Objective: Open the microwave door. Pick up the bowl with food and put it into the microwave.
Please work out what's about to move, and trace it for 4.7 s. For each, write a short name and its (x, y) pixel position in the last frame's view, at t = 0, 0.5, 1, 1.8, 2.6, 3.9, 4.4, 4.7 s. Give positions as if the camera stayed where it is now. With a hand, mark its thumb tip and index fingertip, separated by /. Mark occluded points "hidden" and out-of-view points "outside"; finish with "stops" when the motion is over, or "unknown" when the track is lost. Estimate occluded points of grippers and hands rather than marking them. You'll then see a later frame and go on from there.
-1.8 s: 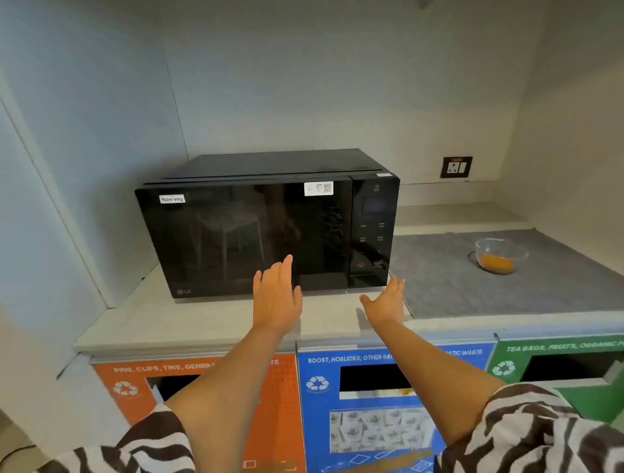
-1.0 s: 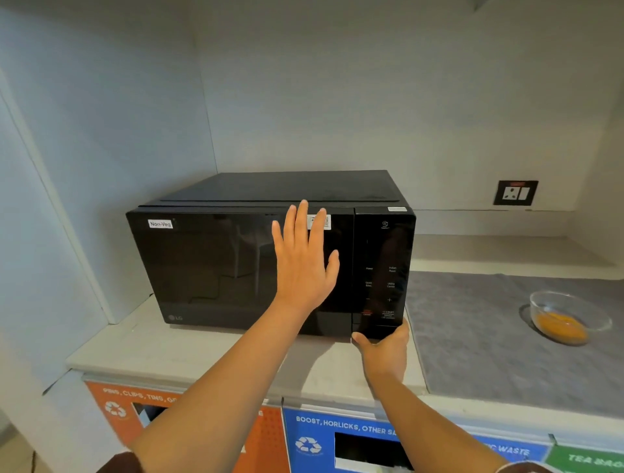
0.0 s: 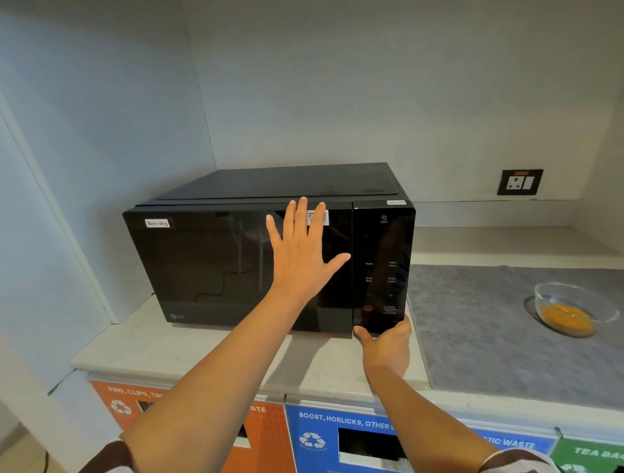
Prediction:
black microwave door: (246, 269) (244, 273) (243, 274) (208, 312) (104, 364) (72, 353) (66, 351) (66, 351)
left hand: (350, 248)/(320, 201) (357, 246)/(325, 203) (354, 252)/(324, 207) (277, 333)/(246, 262) outside outside outside/(211, 428) (364, 435)/(358, 400)
right hand: (356, 324)/(396, 316) (356, 322)/(395, 313) (361, 318)/(405, 308) (338, 398)/(400, 378) outside/(311, 464) outside/(305, 471) outside/(394, 465) (463, 472)/(514, 424)

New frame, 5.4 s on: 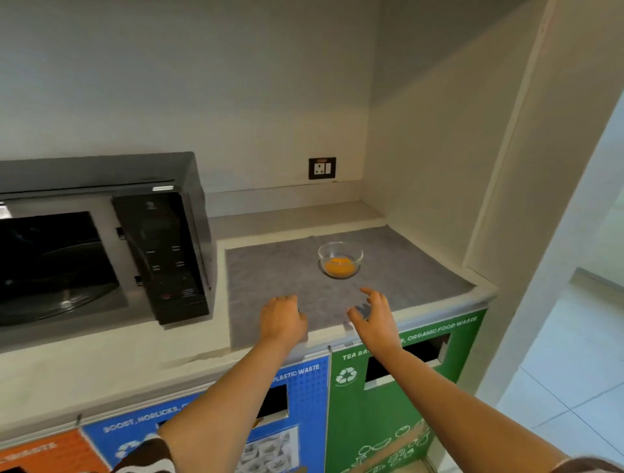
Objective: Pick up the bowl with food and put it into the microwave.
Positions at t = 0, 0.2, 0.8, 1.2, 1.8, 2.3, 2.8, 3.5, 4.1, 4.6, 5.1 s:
glass bowl with orange food: (340, 260) (340, 260) (339, 257) (338, 255) (338, 246) (345, 248) (335, 283) (132, 352) outside outside (3, 300)
left hand: (298, 308)/(294, 304) (308, 287)/(302, 278) (313, 271)/(306, 262) (314, 270)/(306, 261) (314, 271)/(305, 262) (312, 279)/(306, 271) (291, 293)/(296, 291) (76, 323)/(131, 327) outside outside outside
right hand: (348, 306)/(359, 287) (357, 286)/(366, 271) (333, 270)/(352, 252) (333, 268)/(349, 263) (333, 260)/(350, 258) (337, 265)/(359, 261) (327, 309)/(358, 296) (99, 415)/(148, 372) outside (3, 336)/outside (40, 295)/(32, 284)

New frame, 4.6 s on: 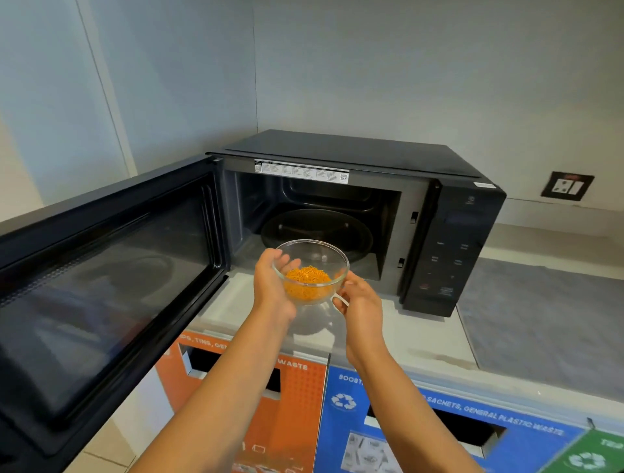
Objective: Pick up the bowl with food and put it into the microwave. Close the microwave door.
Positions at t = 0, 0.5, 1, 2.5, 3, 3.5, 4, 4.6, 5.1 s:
glass bowl with orange food: (310, 272) (316, 246) (315, 220) stops
left hand: (284, 252)/(293, 254) (281, 222)/(296, 234) (273, 209)/(300, 209) (288, 196)/(309, 210) (283, 193)/(295, 206) (279, 205)/(287, 214) (304, 247)/(307, 248) (310, 285)/(306, 273) (60, 323)/outside
right hand: (345, 281)/(334, 267) (341, 252)/(334, 240) (339, 227)/(330, 220) (336, 226)/(328, 219) (342, 218)/(345, 215) (344, 222)/(348, 220) (356, 257)/(357, 251) (369, 299)/(372, 285) outside/(396, 460)

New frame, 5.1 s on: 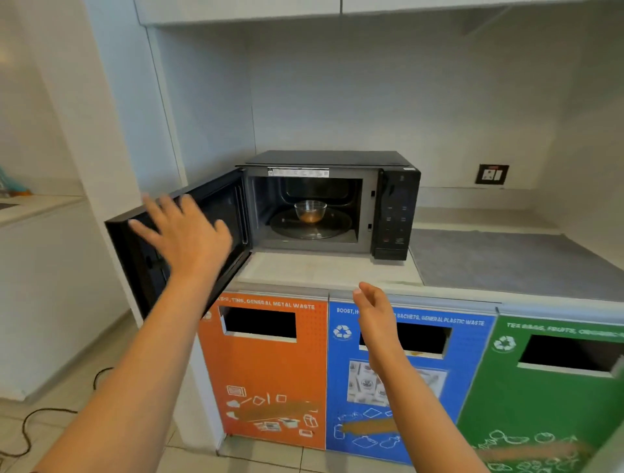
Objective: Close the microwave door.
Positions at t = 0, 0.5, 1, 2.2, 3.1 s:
black microwave door: (190, 249) (221, 252) (282, 235) (297, 223) (297, 223)
left hand: (216, 224)/(181, 202) (209, 235)/(172, 227) (359, 210)/(334, 185) (365, 193)/(361, 166) (351, 194)/(345, 170)
right hand: (357, 289)/(360, 280) (383, 304)/(386, 291) (393, 246)/(400, 234) (382, 178)/(382, 172) (381, 174)/(381, 169)

